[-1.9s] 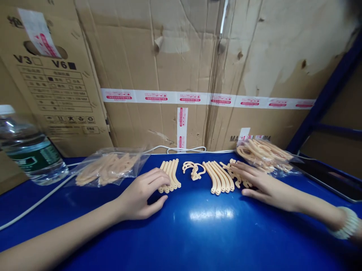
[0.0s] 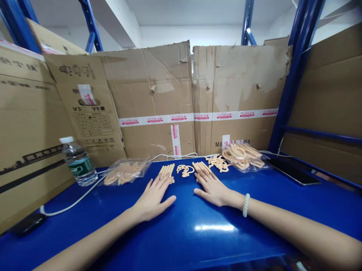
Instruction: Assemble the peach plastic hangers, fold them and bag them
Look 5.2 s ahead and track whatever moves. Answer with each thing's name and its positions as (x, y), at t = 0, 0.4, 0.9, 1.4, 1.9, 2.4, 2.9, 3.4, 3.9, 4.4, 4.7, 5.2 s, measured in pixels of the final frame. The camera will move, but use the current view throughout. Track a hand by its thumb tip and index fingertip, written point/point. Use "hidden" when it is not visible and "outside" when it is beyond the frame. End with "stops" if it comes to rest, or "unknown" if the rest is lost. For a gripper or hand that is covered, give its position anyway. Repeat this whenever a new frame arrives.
peach plastic hanger arm: hidden hidden hidden hidden hidden hidden hidden (157, 176) (165, 179) (167, 183) (167, 192) (166, 196)
peach plastic hanger hook: (190, 170) (190, 170) (190, 170) (190, 170) (190, 170) (190, 170) (190, 170) (189, 170) (194, 169) (189, 182) (193, 175) (195, 177)
left hand: (174, 195)/(174, 177) (177, 197)/(175, 178) (176, 195)/(175, 178) (165, 184)/(167, 172) (160, 183)/(166, 175) (158, 183)/(165, 176) (158, 183)/(163, 177) (159, 184)/(162, 185) (168, 183)/(171, 185) (175, 194)/(166, 181) (178, 202)/(171, 195) (179, 204)/(171, 201)
right hand: (193, 190)/(194, 172) (192, 182)/(192, 169) (194, 174)/(193, 163) (201, 167)/(198, 166) (203, 168)/(199, 168) (197, 177)/(191, 171) (188, 188)/(180, 179) (193, 175)/(186, 164) (198, 170)/(196, 170) (187, 183)/(191, 184) (188, 191)/(190, 178) (185, 197)/(188, 191)

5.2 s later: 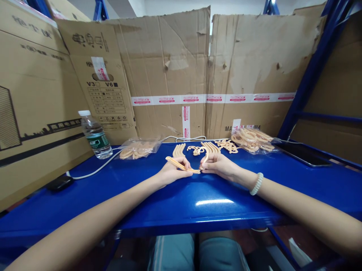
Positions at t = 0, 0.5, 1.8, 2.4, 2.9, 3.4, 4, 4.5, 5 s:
peach plastic hanger arm: (182, 166) (181, 169) (182, 167) (185, 160) stops
peach plastic hanger hook: (206, 156) (202, 156) (205, 156) (194, 157) (195, 156) (193, 155) (189, 158) stops
peach plastic hanger arm: hidden hidden hidden hidden (208, 147) (202, 149) (203, 145) (205, 155) (207, 157)
left hand: (194, 173)/(186, 171) (194, 174)/(187, 174) (197, 172)/(188, 172) (199, 174)/(190, 164) (200, 171)/(190, 161) (198, 173)/(190, 162) (197, 174)/(190, 163) stops
right hand: (201, 167)/(202, 164) (200, 167)/(202, 167) (196, 167)/(201, 166) (199, 157)/(196, 156) (207, 156)/(206, 158) (214, 142)/(210, 142) (202, 161)/(202, 155) (199, 172)/(199, 164) (199, 174)/(199, 167)

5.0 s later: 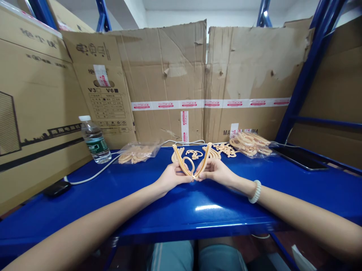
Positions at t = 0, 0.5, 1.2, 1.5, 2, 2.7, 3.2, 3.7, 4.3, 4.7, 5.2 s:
peach plastic hanger arm: (182, 163) (180, 165) (176, 162) (184, 167) (186, 174) (184, 168) stops
peach plastic hanger hook: (190, 162) (190, 161) (189, 154) (198, 157) (199, 163) (197, 157) stops
peach plastic hanger arm: (205, 161) (204, 161) (206, 166) (212, 170) (213, 173) (212, 167) stops
left hand: (196, 181)/(189, 169) (195, 180)/(186, 170) (185, 163)/(179, 161) (176, 161)/(171, 157) (175, 173)/(177, 171) (172, 166)/(174, 166) (170, 166)/(173, 166) (169, 165)/(172, 167) (163, 164)/(172, 165) (165, 164)/(171, 167) (162, 164)/(171, 162)
right hand: (197, 178)/(198, 171) (195, 178)/(197, 171) (212, 169)/(212, 164) (219, 173)/(220, 170) (222, 173)/(221, 172) (224, 169)/(222, 166) stops

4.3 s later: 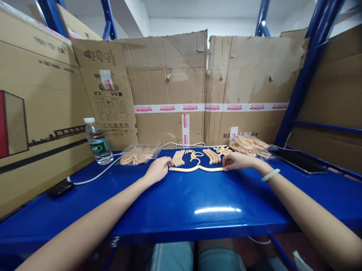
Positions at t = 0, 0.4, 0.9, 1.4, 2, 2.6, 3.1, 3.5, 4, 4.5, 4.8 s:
peach plastic hanger arm: hidden hidden hidden (175, 158) (175, 158) (174, 157) (171, 148) (185, 154) (188, 162) (181, 171) (180, 174)
peach plastic hanger hook: hidden hidden hidden (199, 154) (199, 154) (197, 153) (209, 153) (197, 162) (202, 159) (203, 159) (201, 161)
left hand: (165, 165)/(173, 167) (166, 166)/(172, 169) (163, 166)/(172, 164) (164, 165)/(173, 163) (166, 164)/(176, 162) (167, 165)/(176, 164) (172, 155)/(177, 156) (187, 167)/(190, 167) (193, 176)/(189, 161) (194, 178)/(185, 178) (194, 178)/(185, 181)
right hand: (224, 170)/(225, 170) (224, 168)/(225, 168) (224, 169)/(225, 168) (223, 169)/(224, 168) (212, 157)/(211, 157) (195, 152)/(196, 151) (211, 152)/(212, 155) (203, 165)/(198, 165) (199, 173)/(207, 164) (199, 172)/(199, 172) (199, 173)/(199, 174)

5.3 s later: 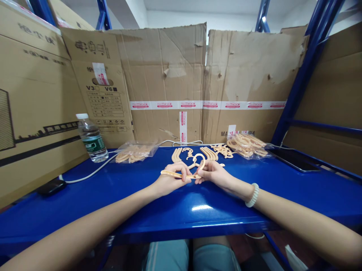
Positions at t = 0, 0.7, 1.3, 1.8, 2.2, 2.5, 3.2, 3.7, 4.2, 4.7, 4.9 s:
peach plastic hanger arm: (178, 175) (180, 165) (177, 164) (176, 163) (175, 163) (175, 163) (178, 166) (179, 166) (177, 162) (175, 160) (180, 168)
peach plastic hanger hook: (200, 160) (196, 162) (189, 159) (185, 160) (184, 160) (182, 163) (183, 164) (186, 166) (193, 158) (191, 148) (193, 154)
peach plastic hanger arm: hidden hidden (205, 154) (205, 153) (197, 152) (196, 152) (199, 160) (200, 161) (204, 160) (206, 163) (207, 168)
left hand: (192, 179)/(184, 183) (193, 177)/(186, 169) (194, 176)/(182, 168) (193, 176)/(183, 168) (192, 174)/(180, 167) (192, 176)/(182, 168) (193, 181)/(183, 169) (193, 183)/(186, 172) (191, 172)/(183, 166) (175, 158)/(170, 156) (175, 166)/(170, 163)
right hand: (195, 173)/(199, 172) (191, 177)/(195, 175) (207, 155)/(207, 154) (205, 156)/(206, 156) (209, 151)/(208, 149) (203, 160)/(205, 150) (195, 174)/(193, 169) (195, 179)/(194, 172) (193, 176)/(196, 170) (213, 165)/(215, 163) (215, 170)/(217, 167)

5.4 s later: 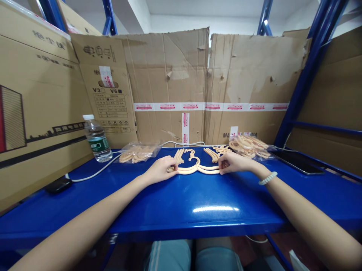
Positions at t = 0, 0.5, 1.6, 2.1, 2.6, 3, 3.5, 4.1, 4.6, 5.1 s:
left hand: (178, 171)/(177, 172) (179, 171)/(183, 168) (179, 171)/(180, 169) (178, 170)/(179, 169) (178, 168)/(179, 167) (169, 161)/(176, 162) stops
right hand: (220, 174)/(221, 172) (218, 173)/(218, 168) (223, 173)/(221, 168) (225, 172)/(224, 169) (227, 174)/(223, 168) (227, 174)/(223, 168) (227, 174)/(223, 168) (227, 174)/(223, 167) (209, 154)/(205, 154) (190, 155)/(189, 152)

